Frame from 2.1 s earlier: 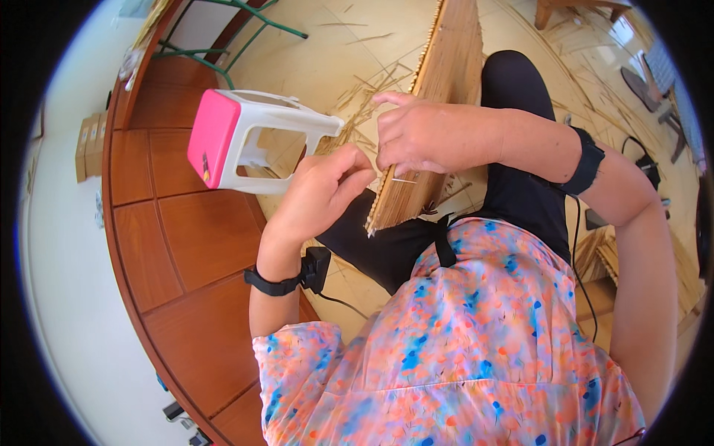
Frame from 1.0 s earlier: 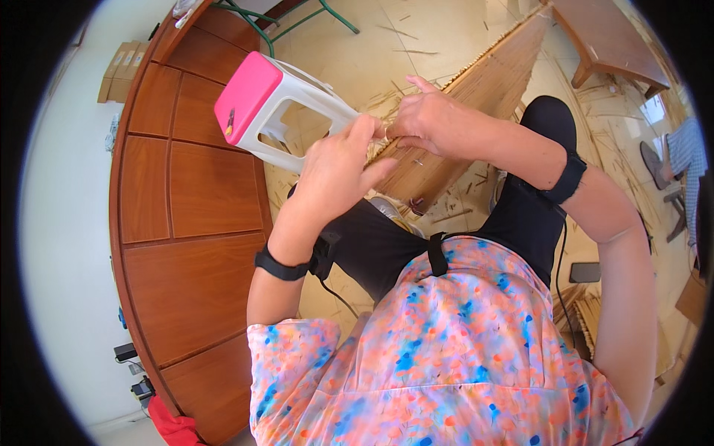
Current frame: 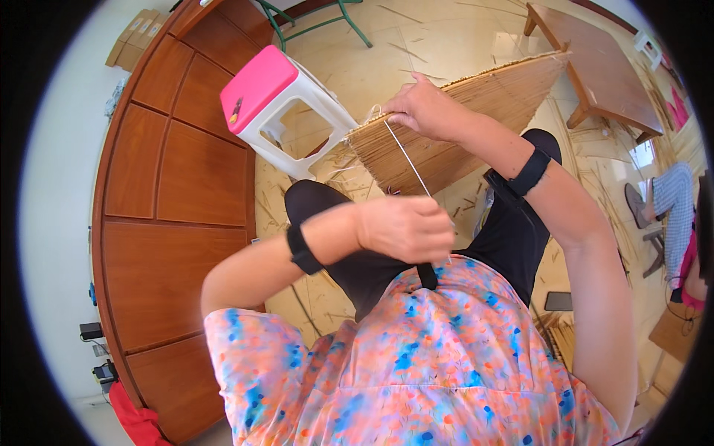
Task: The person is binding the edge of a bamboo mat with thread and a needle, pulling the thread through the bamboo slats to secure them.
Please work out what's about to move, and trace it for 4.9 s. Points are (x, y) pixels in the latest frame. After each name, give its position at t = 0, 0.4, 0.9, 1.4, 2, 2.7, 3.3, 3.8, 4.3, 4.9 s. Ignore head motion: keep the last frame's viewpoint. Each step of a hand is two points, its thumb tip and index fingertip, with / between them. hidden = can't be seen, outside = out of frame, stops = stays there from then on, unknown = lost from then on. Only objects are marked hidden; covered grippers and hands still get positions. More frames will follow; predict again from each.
bamboo slat mat: (469, 117) (454, 116) (439, 120) (468, 123) (454, 106) (399, 132) (410, 132) (413, 135) stops
metal sewing needle: hidden hidden hidden hidden (382, 134) (341, 158) (305, 181) (360, 138) stops
white thread: (409, 162) (341, 196) (354, 206) (331, 228) (323, 208) (323, 198) (336, 154) (319, 235) stops
left hand: (427, 229)/(429, 227) (298, 290)/(300, 297) (283, 313)/(283, 317) (370, 144)/(360, 138) (381, 146)/(379, 142) (393, 202)/(386, 199) (315, 185)/(316, 168) (361, 161)/(356, 141) (360, 154)/(356, 137) (359, 155)/(356, 138)
right hand: (395, 124)/(390, 118) (379, 107)/(376, 101) (375, 105)/(373, 99) (376, 122)/(374, 114) (392, 123)/(383, 105) (402, 166)/(389, 147) (374, 135)/(368, 122) (374, 117)/(368, 107) stops

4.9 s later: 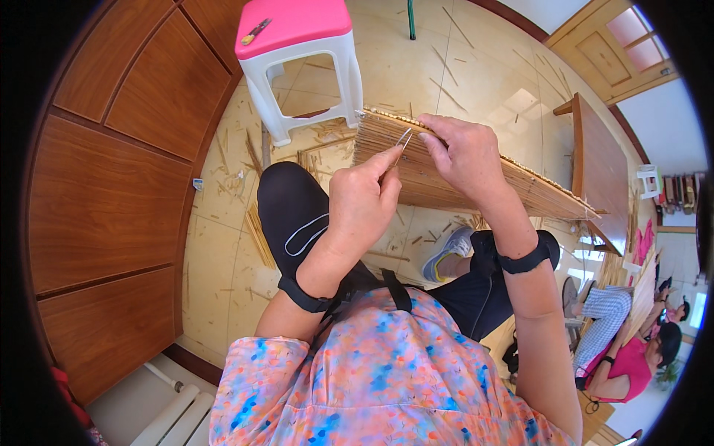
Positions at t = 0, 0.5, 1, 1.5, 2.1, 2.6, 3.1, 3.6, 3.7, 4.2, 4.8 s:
bamboo slat mat: (457, 181) (459, 179) (463, 198) (423, 195) (410, 197) (406, 198) (405, 199) (405, 193) (404, 191) (402, 190) (397, 193)
metal sewing needle: (402, 149) (405, 151) (398, 206) (386, 259) (389, 274) (387, 269) (387, 268) (394, 255) stops
white thread: (306, 234) (308, 234) (318, 226) (314, 228) stops
left hand: (392, 169)/(397, 148) (395, 176)/(398, 154) (390, 224)/(393, 202) (382, 275)/(383, 253) (387, 287)/(384, 263) (384, 281)/(383, 258) (384, 281)/(382, 261) (387, 276)/(388, 263) (386, 274)/(388, 264) (385, 270)/(389, 264) (390, 269)/(392, 260)
right hand: (424, 137)/(421, 120) (424, 147)/(420, 127) (420, 193)/(418, 168) (415, 241)/(407, 215) (411, 250)/(404, 226) (408, 253)/(404, 230) (407, 254)/(404, 232) (412, 239)/(405, 218) (412, 235)/(406, 216) (410, 235)/(403, 213) (415, 240)/(404, 217)

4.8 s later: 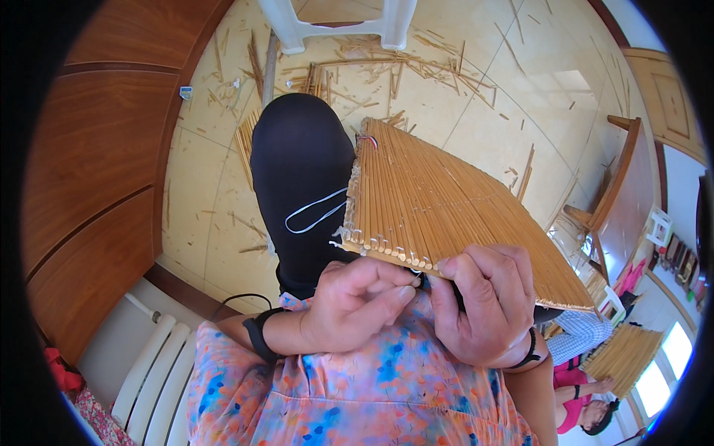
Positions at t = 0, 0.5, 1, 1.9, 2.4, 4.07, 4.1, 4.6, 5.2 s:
bamboo slat mat: (448, 205) (458, 215) (503, 265) (547, 290) (543, 273) (546, 286) (546, 285) (536, 281) (566, 253)
metal sewing needle: (418, 277) (416, 267) hidden hidden hidden (485, 293) (484, 295) (570, 173) (531, 201)
white thread: (312, 212) (310, 217) (324, 239) (353, 255) (354, 253) (473, 300) (473, 301) (505, 296) (508, 257)
left hand: (405, 295)/(409, 283) (413, 271)/(424, 271) (382, 280)/(385, 255) (481, 305)/(476, 300) (492, 270)/(489, 269) (464, 289)/(481, 289) (464, 289)/(481, 291) (545, 191)/(560, 200) (541, 169)/(546, 172)
right hand: (448, 275)/(449, 257) (450, 271)/(449, 255) (471, 252)/(477, 238) (489, 312)/(494, 309) (493, 304)/(505, 300) (494, 322)/(498, 315) (493, 324)/(497, 317) (488, 327)/(492, 320) (509, 298)/(515, 291)

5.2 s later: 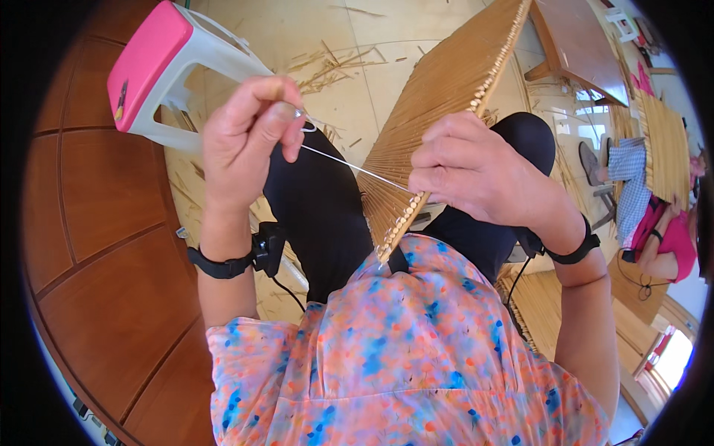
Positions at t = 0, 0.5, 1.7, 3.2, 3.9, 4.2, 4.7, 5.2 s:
bamboo slat mat: (441, 106) (425, 107) (436, 114) (449, 110) (444, 128) (445, 130) (442, 124) (451, 110)
metal sewing needle: (312, 118) hidden (422, 197) (401, 187) (372, 182) (378, 190) stops
white thread: (355, 167) (365, 166) (303, 128) (400, 193) (370, 183) (369, 185) hidden hidden
left hand: (282, 100)/(294, 93) (314, 96)/(330, 88) (379, 199)/(400, 186) (365, 179)/(385, 173) (348, 174)/(362, 169) (354, 178)/(363, 173) (357, 178)/(351, 165) (375, 198)/(345, 153)
right hand: (432, 196)/(420, 185) (444, 213)/(426, 197) (470, 199)/(453, 194) (441, 192)/(423, 181) (404, 194)/(393, 186) (404, 195)/(395, 189) (393, 188)/(383, 182) (387, 190)/(377, 176)

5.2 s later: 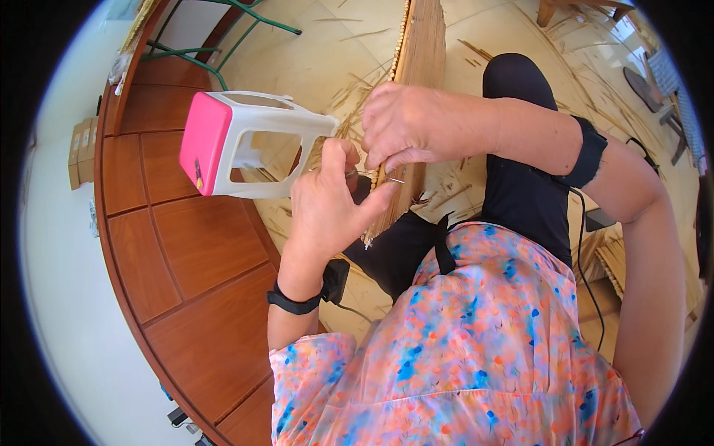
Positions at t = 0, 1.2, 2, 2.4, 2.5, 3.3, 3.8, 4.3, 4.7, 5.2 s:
bamboo slat mat: (415, 89) (413, 82) (409, 72) (390, 64) (389, 60) (374, 69) (379, 66) (367, 105) (361, 113) (359, 104)
metal sewing needle: (393, 180) (388, 177) hidden hidden hidden hidden hidden hidden (294, 146) (283, 141)
white thread: hidden (351, 170) (308, 143) (305, 148) (305, 149) (300, 158) (298, 213) (311, 196) (293, 227) (273, 212)
left hand: (391, 190)/(349, 162) (378, 181)/(335, 156) (315, 158)/(291, 129) (313, 160)/(309, 146) (310, 156)/(307, 142) (350, 220)/(348, 220) (274, 361)/(275, 360) (267, 319)/(272, 319) (308, 149)/(296, 145) (286, 151)/(291, 144)
right hand: (391, 179)/(377, 170) (382, 173)/(373, 163) (348, 146)/(339, 137) (324, 126)/(310, 120) (323, 122)/(310, 117) (302, 98)/(297, 92) (289, 68)/(289, 62) (293, 116)/(287, 108) (297, 127)/(288, 116) (297, 118)/(292, 110)

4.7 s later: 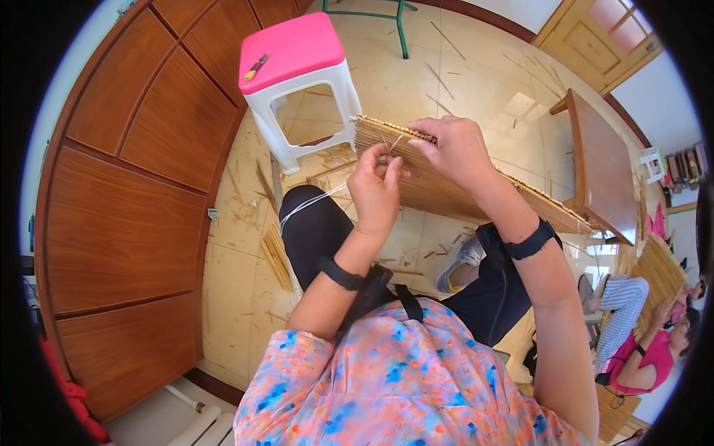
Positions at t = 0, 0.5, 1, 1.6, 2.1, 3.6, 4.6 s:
bamboo slat mat: (463, 184) (468, 178) (471, 176) (456, 174) (452, 172) (451, 173) (419, 206)
metal sewing needle: (386, 147) (406, 143) (393, 143) (398, 157) (412, 144) (409, 146) (392, 250)
white thread: (315, 201) (330, 177) (308, 197) (337, 185) (316, 196) (310, 196) (303, 225)
left hand: (395, 161)/(387, 148) (401, 152)/(406, 151) (379, 143)/(388, 137) (394, 174)/(395, 151) (403, 164)/(405, 147) (402, 167)/(404, 153) (379, 266)/(386, 251)
right hand: (413, 143)/(413, 128) (420, 138)/(419, 128) (421, 140)/(420, 129) (429, 137)/(426, 123) (429, 138)/(428, 125) (428, 143)/(425, 128) (415, 244)/(410, 223)

